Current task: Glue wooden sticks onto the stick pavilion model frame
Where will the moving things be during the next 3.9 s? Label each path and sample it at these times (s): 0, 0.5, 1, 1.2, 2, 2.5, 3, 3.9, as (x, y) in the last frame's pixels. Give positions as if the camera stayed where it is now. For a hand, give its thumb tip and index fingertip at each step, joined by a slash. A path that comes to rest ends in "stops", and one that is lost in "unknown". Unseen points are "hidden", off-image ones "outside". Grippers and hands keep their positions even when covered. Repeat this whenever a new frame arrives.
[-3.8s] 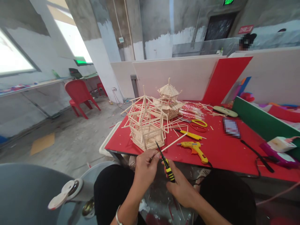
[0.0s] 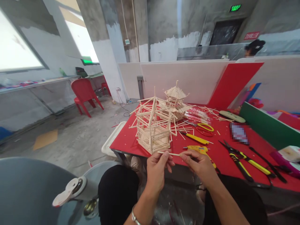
thin wooden stick: (174, 154) (161, 149) (163, 146) (163, 145) (162, 142) stops
left hand: (169, 153)/(171, 152) (164, 148)/(164, 147) (163, 145)/(166, 148) (163, 144)/(166, 146) (162, 143)/(165, 147) (161, 142)/(164, 146) (161, 143)/(164, 146) (159, 142)/(161, 144)
right hand: (181, 156)/(180, 157) (188, 147)/(186, 145) unknown

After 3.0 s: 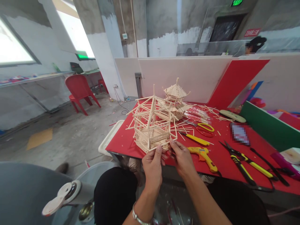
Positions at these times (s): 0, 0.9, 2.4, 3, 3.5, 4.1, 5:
left hand: (161, 147)/(164, 150) (159, 146)/(160, 147) (158, 146)/(159, 149) (160, 147)/(158, 148) (153, 146)/(155, 146) (150, 148)/(154, 149) (150, 149)/(152, 150)

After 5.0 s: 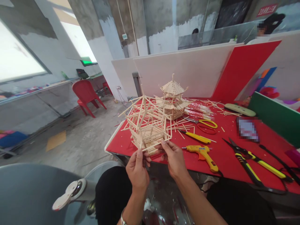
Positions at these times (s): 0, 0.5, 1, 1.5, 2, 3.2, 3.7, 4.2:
thin wooden stick: (156, 144) (156, 146) (182, 161) (179, 170) (169, 148) (186, 221) (180, 214) (167, 201)
yellow utility knife: (197, 137) (197, 137) (197, 137) (197, 137) (192, 135) (248, 155) (201, 206) hidden
left hand: (142, 151)/(144, 151) (148, 151)/(150, 150) (175, 164)/(178, 159) (179, 153)/(181, 155) (173, 146)/(175, 144) (187, 221)/(186, 213) (187, 223)/(184, 219) (169, 193)/(171, 193)
right hand: (161, 141)/(159, 145) (161, 142)/(159, 146) (185, 153)/(182, 158) (182, 157)/(183, 167) (195, 136)/(193, 134) (239, 157)/(234, 144) (206, 199)/(193, 183) unknown

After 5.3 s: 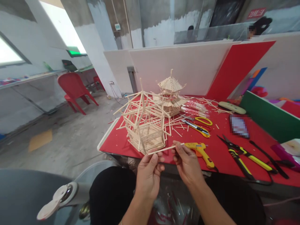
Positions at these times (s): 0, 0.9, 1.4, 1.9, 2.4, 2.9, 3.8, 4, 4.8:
thin wooden stick: (165, 149) (165, 166) (168, 157) (168, 169) (186, 205) (165, 178) (158, 147) (157, 146) (155, 143)
yellow utility knife: (199, 129) (201, 122) (188, 157) (190, 165) (243, 123) (224, 128) (204, 133) stops
left hand: (159, 155)/(157, 151) (165, 149)/(165, 147) (173, 157)/(171, 156) (175, 168)/(173, 169) (184, 203)/(183, 197) (161, 163)/(159, 161) (151, 147)/(149, 149) (149, 147)/(147, 148) (146, 146)/(146, 145)
right hand: (176, 145)/(173, 143) (202, 125)/(204, 122) (191, 159)/(185, 150) (194, 164)/(188, 156) (246, 131)/(242, 124) unknown

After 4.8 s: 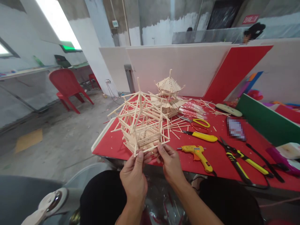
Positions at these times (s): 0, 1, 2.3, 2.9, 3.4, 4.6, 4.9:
yellow hot glue gun: (197, 153) (197, 153) (197, 153) (197, 151) (204, 137) (198, 141) (198, 141)
left hand: (143, 152)/(142, 150) (142, 154)/(143, 151) (145, 152)/(146, 151) (146, 154)/(146, 153) (146, 154)/(146, 153) (147, 158)/(145, 153) (147, 158)/(144, 152)
right hand: (159, 144)/(154, 147) (159, 145)/(155, 145) (189, 155)/(187, 149) (199, 159)/(201, 157) (194, 148)/(204, 144) (198, 147)/(202, 140) (199, 147)/(203, 140)

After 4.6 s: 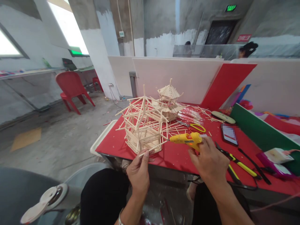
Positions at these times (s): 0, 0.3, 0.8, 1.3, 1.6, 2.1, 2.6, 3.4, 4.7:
thin wooden stick: (154, 148) (154, 148) (154, 147) (150, 149) (140, 153) (140, 153) (140, 153) (139, 152) (153, 146)
yellow hot glue gun: (193, 140) (193, 140) (194, 140) (188, 143) (162, 145) (160, 144) (160, 144) (161, 144) (198, 155)
right hand: (193, 145)/(197, 139) (194, 146)/(197, 140) (194, 145)/(199, 141) (182, 147)/(190, 145) (164, 150)/(167, 144) (164, 149)/(165, 141) (165, 149)/(165, 141) (165, 149)/(166, 142) (160, 151)/(157, 151)

